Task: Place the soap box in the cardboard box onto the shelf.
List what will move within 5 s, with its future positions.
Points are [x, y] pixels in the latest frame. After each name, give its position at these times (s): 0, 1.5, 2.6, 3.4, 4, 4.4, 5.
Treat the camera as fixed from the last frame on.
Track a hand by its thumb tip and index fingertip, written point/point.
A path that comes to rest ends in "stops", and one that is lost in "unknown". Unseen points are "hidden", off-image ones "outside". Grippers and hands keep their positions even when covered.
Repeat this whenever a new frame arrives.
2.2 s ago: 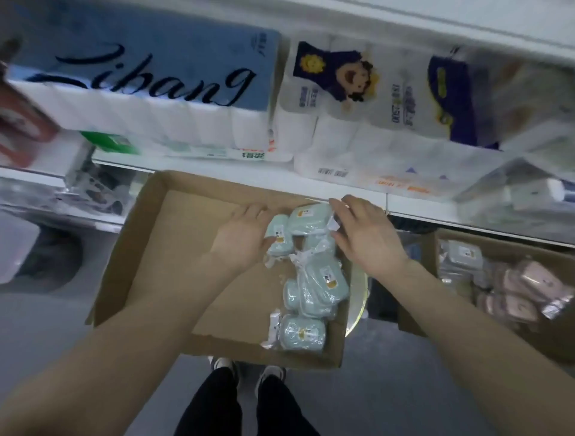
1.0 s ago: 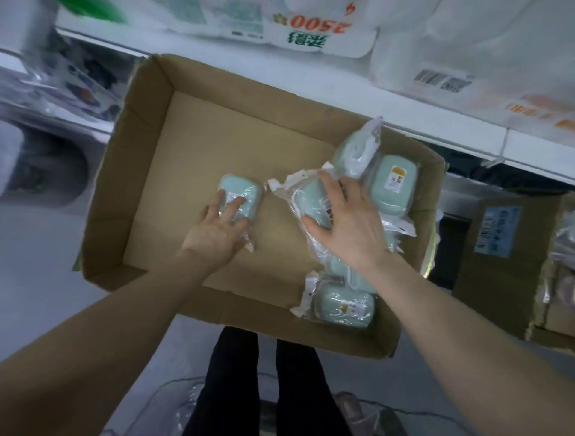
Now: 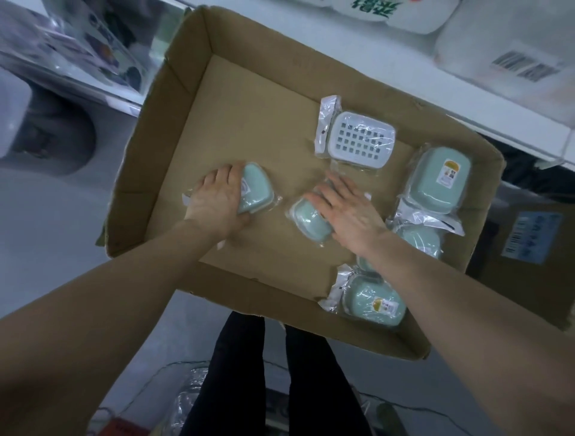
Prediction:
green wrapped soap box: [361, 140] [361, 140] [361, 140] [361, 140] [361, 140] [377, 143] [347, 158]
green wrapped soap box: [440, 180] [440, 180] [440, 180] [440, 180] [440, 180] [441, 178] [420, 167]

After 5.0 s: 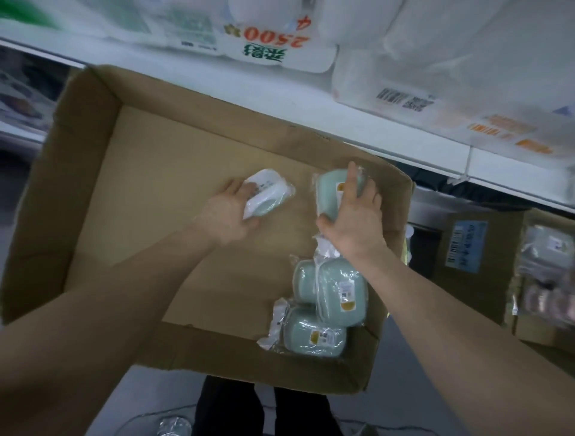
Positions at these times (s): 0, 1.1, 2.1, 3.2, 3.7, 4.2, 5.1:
green wrapped soap box: [264, 194] [189, 199] hidden hidden hidden hidden hidden
green wrapped soap box: [338, 195] [268, 196] hidden hidden hidden hidden hidden
left hand: [259, 221]/[252, 186] [199, 225]/[175, 178] unknown
right hand: [320, 214]/[356, 163] [263, 220]/[283, 158] unknown

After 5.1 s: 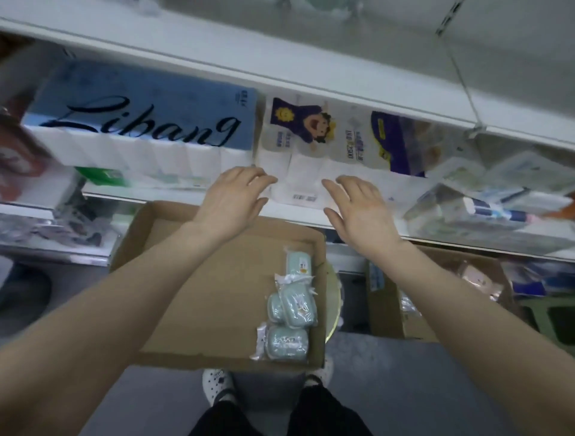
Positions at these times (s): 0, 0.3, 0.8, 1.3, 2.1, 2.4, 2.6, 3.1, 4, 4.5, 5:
green wrapped soap box: [298, 304] [298, 304] [301, 302] [246, 278] [225, 273] [229, 259] [228, 232] [215, 91] outside outside outside
green wrapped soap box: [298, 264] [298, 264] [299, 264] [295, 268] [271, 257] [283, 243] [296, 217] [320, 97] outside outside outside
left hand: [261, 200]/[269, 179] [275, 276]/[281, 255] [284, 315]/[314, 294] [252, 293]/[238, 271] [230, 288]/[215, 265] [236, 278]/[219, 249] [235, 256]/[214, 221] [226, 132]/[193, 54] outside outside outside
right hand: [329, 208]/[331, 182] [327, 256]/[322, 239] [321, 273]/[308, 258] [295, 265]/[300, 248] [273, 270]/[271, 239] [288, 261]/[286, 224] [305, 237]/[299, 197] [330, 129]/[332, 61] outside outside outside

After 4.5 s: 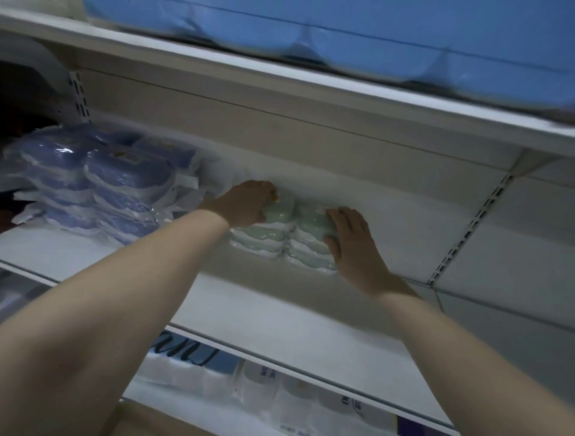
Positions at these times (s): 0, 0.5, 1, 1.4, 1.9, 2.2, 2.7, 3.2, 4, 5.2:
green wrapped soap box: outside outside outside outside outside outside outside outside outside [346, 220]
green wrapped soap box: outside outside outside outside outside outside outside outside outside [227, 244]
left hand: [261, 218]/[271, 194] [247, 219]/[268, 200] [252, 253]/[263, 222] [243, 335]/[253, 298] outside outside outside outside outside [223, 275]/[216, 217]
right hand: [329, 234]/[332, 213] [325, 236]/[328, 215] [324, 253]/[332, 226] [323, 353]/[334, 306] outside outside outside outside outside [357, 249]/[351, 204]

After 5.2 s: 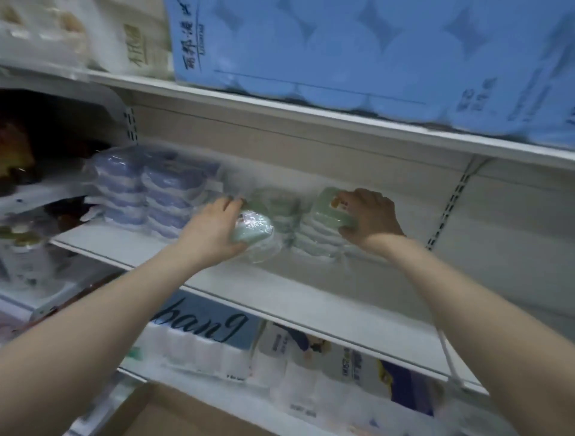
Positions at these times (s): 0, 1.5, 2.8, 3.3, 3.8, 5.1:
green wrapped soap box: [336, 209] [318, 193] hidden hidden hidden hidden
green wrapped soap box: [247, 226] [273, 183] hidden hidden hidden hidden
left hand: [244, 244]/[240, 203] [273, 199]/[285, 181] outside outside outside outside
right hand: [343, 229]/[339, 196] [328, 223]/[336, 192] outside outside outside outside

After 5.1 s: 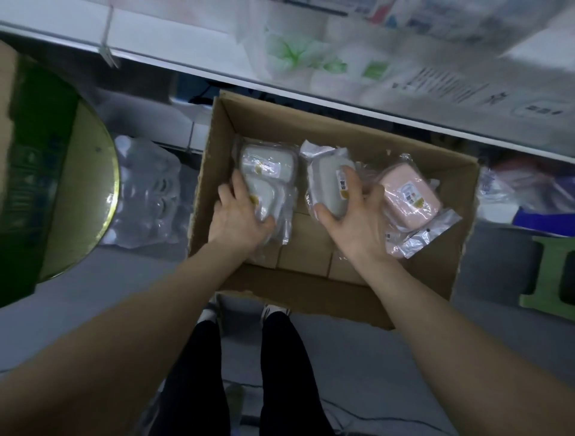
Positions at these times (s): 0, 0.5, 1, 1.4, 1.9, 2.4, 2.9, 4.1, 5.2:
gray wrapped soap box: [261, 200] [249, 217] [243, 219] [242, 223] outside hidden hidden hidden hidden
gray wrapped soap box: [331, 184] [285, 183] [281, 173] [304, 166] hidden hidden hidden hidden hidden
left hand: [273, 216]/[238, 171] [262, 231]/[225, 191] [259, 226]/[214, 193] [254, 250]/[208, 192] outside unknown
right hand: [319, 205]/[346, 168] [301, 198]/[293, 155] [282, 202]/[294, 153] [302, 189]/[340, 122] unknown

